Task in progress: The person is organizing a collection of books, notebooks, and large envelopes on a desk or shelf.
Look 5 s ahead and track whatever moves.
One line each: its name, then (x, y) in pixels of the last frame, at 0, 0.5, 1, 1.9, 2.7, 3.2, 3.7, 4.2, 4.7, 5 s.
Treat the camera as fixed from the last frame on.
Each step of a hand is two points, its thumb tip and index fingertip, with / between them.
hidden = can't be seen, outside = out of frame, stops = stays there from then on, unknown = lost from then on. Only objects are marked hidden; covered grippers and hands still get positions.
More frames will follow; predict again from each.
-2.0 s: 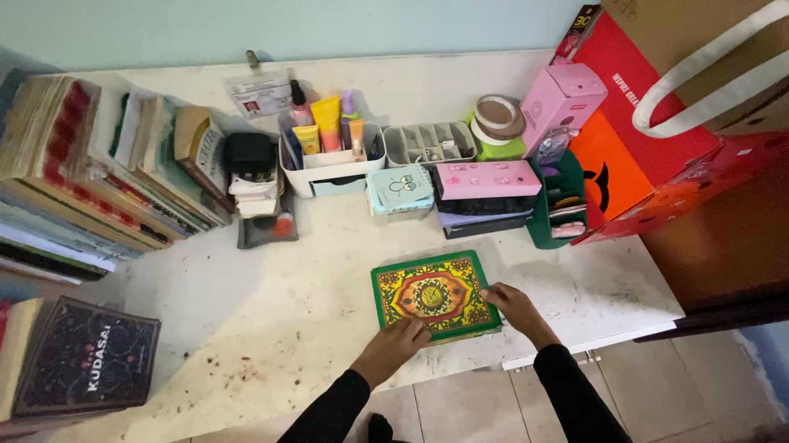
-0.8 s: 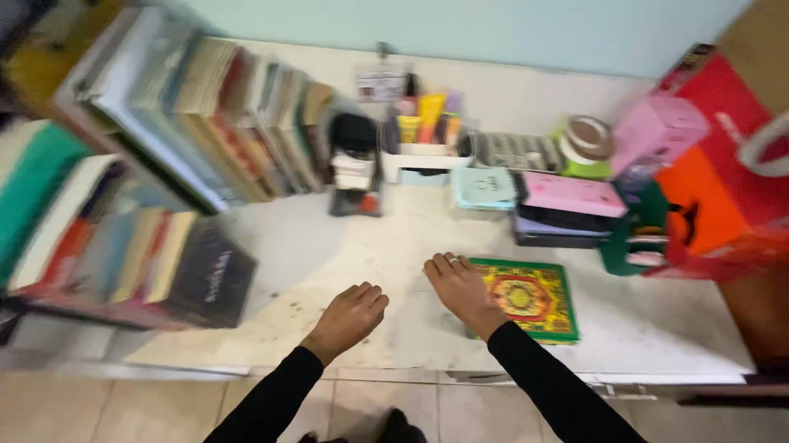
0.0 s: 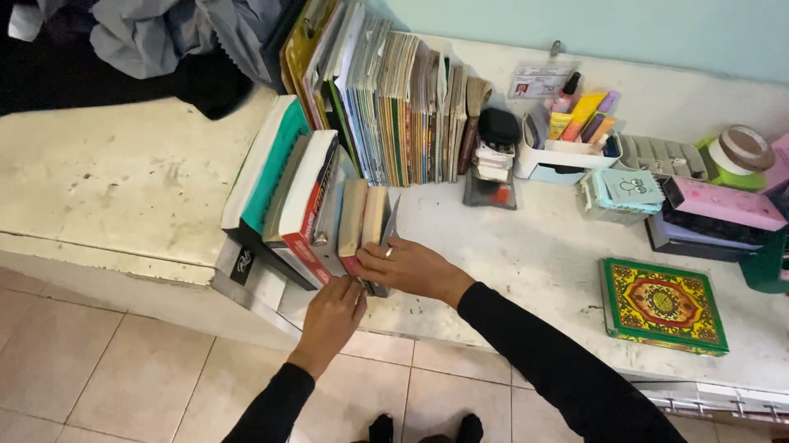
dark navy Kudasai book: (378, 236) (439, 238) (647, 247) (676, 303) (696, 304) stops
black and red Laskar Pelangi book: (353, 221) (353, 221) (353, 221) (353, 221) (353, 221) (374, 231) (476, 218) (685, 241) (677, 291) (677, 293)
left hand: (364, 295)/(358, 292) (419, 294)/(408, 266) (584, 272)/(601, 256) (609, 338)/(627, 328) (409, 279)/(406, 276) (371, 306)/(362, 289) (431, 266)/(429, 240) (625, 268)/(641, 256) (622, 328)/(637, 319) (629, 342)/(640, 337)
right hand: (379, 271)/(354, 263) (465, 258)/(454, 246) (675, 289)/(678, 265) (688, 355)/(677, 329) (452, 271)/(437, 254) (384, 263)/(361, 257) (529, 222)/(517, 211) (739, 284)/(747, 269) (724, 336)/(717, 322) (718, 344)/(705, 325)

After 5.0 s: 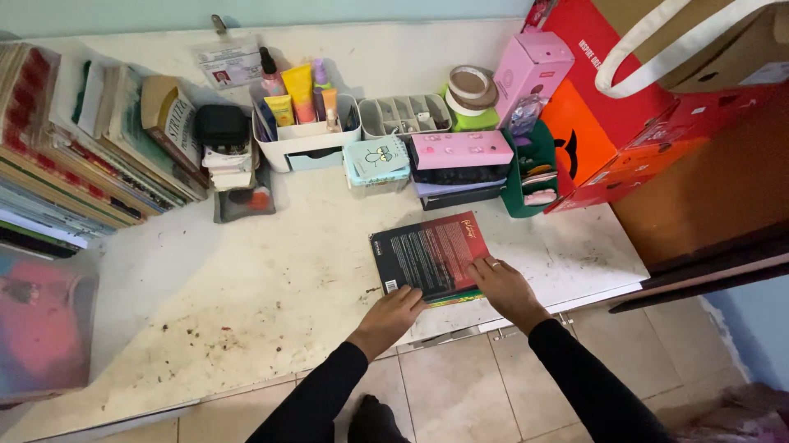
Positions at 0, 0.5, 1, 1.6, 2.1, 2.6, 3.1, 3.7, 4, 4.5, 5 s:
colorful book in plastic envelope: (43, 326) (43, 326) (43, 326) (57, 312) (235, 253) (424, 236) (428, 237) stops
left hand: (411, 316)/(418, 306) (320, 303)/(320, 302) (53, 414)/(36, 415) (82, 398)/(53, 394) (184, 313)/(173, 293) (387, 267)/(401, 250) (403, 293)/(417, 277) (330, 293)/(330, 289) (196, 321)/(191, 321) outside (65, 406)/outside
right hand: (486, 283)/(473, 269) (374, 284)/(372, 270) (46, 381)/outside (37, 361)/outside (266, 257)/(249, 248) (486, 250)/(480, 236) (494, 262)/(475, 246) (379, 279)/(374, 260) (245, 286)/(247, 281) outside outside

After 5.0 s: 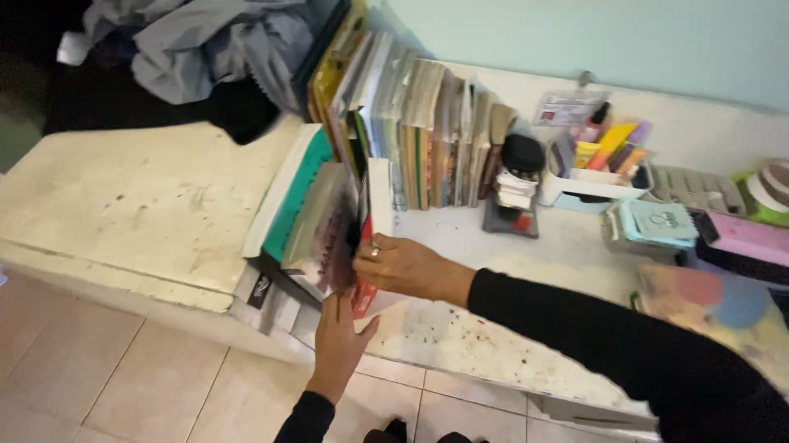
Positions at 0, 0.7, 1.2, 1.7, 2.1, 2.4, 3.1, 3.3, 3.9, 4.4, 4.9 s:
red and navy Ekonomi Manajerial textbook: (376, 234) (655, 230) (660, 310) (685, 314) (685, 340) stops
white Manajemen textbook: (320, 228) (320, 228) (320, 228) (320, 228) (320, 228) (320, 228) (337, 228) (342, 229) (524, 239) (696, 304) (704, 307)
left hand: (375, 319)/(352, 287) (580, 249)/(594, 222) (623, 341)/(641, 332) (640, 358)/(647, 346) (533, 309)/(535, 307) (399, 295)/(395, 291) (341, 326)/(325, 313) (352, 319)/(328, 301) (475, 284)/(482, 253) (646, 339)/(671, 322) (654, 359)/(669, 339)
right hand: (379, 273)/(370, 267) (755, 249)/(754, 227) (749, 381)/(746, 368) (742, 379)/(748, 363) (591, 301)/(590, 292) (442, 276)/(430, 257) (334, 268)/(309, 274) (339, 264)/(320, 268) (624, 244)/(607, 222) outside (788, 376)/(778, 354)

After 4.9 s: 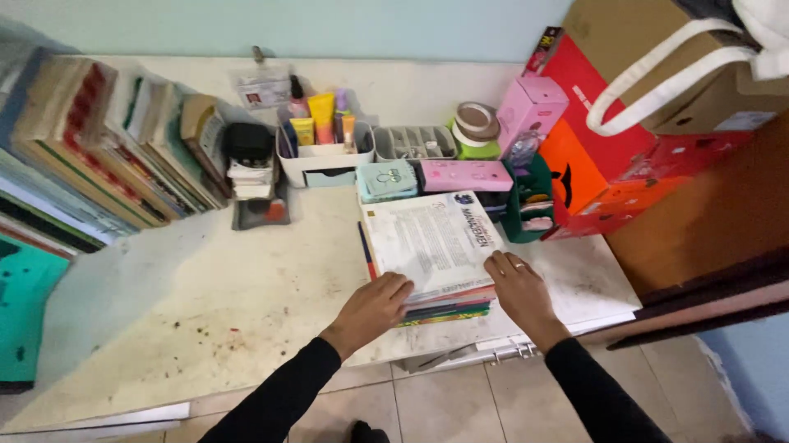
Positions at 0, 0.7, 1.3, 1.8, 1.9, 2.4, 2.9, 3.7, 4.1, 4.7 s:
white Manajemen textbook: (434, 246) (446, 250) (446, 250) (446, 250) (446, 250) (446, 250) (446, 250) (446, 250) (446, 250) (455, 277)
green Ekonomi Internasional book with black spine: (27, 308) (27, 308) (27, 308) (57, 282) (84, 309) (312, 209) (433, 192) (463, 227) (464, 219) (457, 223)
left hand: (402, 309)/(408, 286) (189, 320)/(185, 318) outside (48, 398)/outside (21, 414)/outside (213, 245)/(216, 213) (382, 160)/(398, 139) (415, 263)/(432, 251) (411, 252)/(424, 242) (395, 228)/(375, 223)
right hand: (499, 280)/(490, 266) (249, 298)/(246, 291) outside outside outside (382, 209)/(377, 188) (542, 168)/(549, 151) (534, 289)/(533, 277) (514, 275)/(530, 266) (520, 242)/(540, 249)

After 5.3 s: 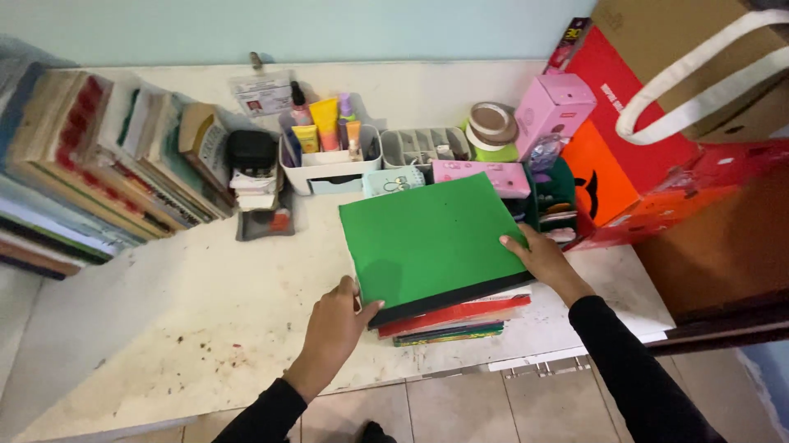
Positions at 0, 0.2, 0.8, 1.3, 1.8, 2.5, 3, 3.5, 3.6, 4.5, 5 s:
white Manajemen textbook: (493, 298) (444, 298) (430, 276) stops
green Ekonomi Internasional book with black spine: (434, 246) (441, 240) (452, 233) (469, 237) stops
brown paperback book: (207, 148) (207, 148) (207, 148) (207, 148) (207, 148) (207, 148) (207, 148) (205, 139) (203, 141) (298, 285) (298, 290)
left hand: (379, 303)/(355, 299) (370, 280)/(351, 276) (377, 268)/(361, 267) (268, 265)/(262, 264) (192, 271)/(187, 267) (242, 268)/(239, 265) (229, 249)/(227, 247) (212, 242)/(201, 234) (216, 237)/(199, 220) (274, 321)/(284, 304) (258, 332)/(274, 316)
right hand: (503, 240)/(512, 227) (512, 246)/(528, 244) (507, 239)/(523, 226) (317, 242)/(325, 238) (304, 232)/(306, 227) (303, 241)/(298, 234) (248, 208)/(235, 189) (218, 169)/(214, 164) (223, 156)/(218, 153) (351, 306)/(340, 294) (314, 309)/(313, 299)

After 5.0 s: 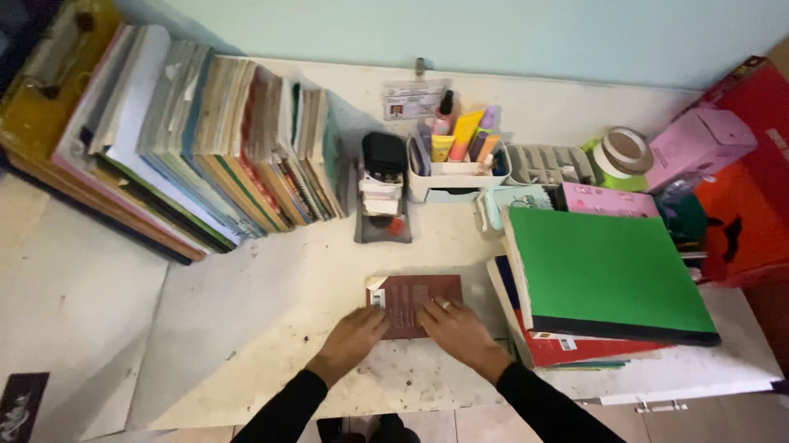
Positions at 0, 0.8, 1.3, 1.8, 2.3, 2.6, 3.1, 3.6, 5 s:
white notebook with green artwork: (328, 154) (326, 148) (334, 172) (366, 206) (413, 296) (409, 299) (412, 314) stops
thin booklet with white back cover: hidden (318, 154) (318, 154) (318, 154) (318, 154) (318, 154) (318, 154) (325, 154) (405, 291)
left hand: (366, 342)/(383, 327) (310, 280)/(312, 276) (324, 264)/(309, 240) (314, 230)/(318, 221) (369, 338)/(386, 323) (378, 348)/(388, 336) (324, 306)/(325, 299) (303, 294)/(306, 286) (376, 338)/(389, 327)
right hand: (429, 326)/(428, 316) (337, 188)/(320, 175) (348, 167)/(348, 161) (423, 191)/(417, 187) (462, 328)/(454, 321) (457, 331)/(449, 323) (375, 227)/(371, 215) (341, 190)/(319, 175) (456, 330)/(448, 321)

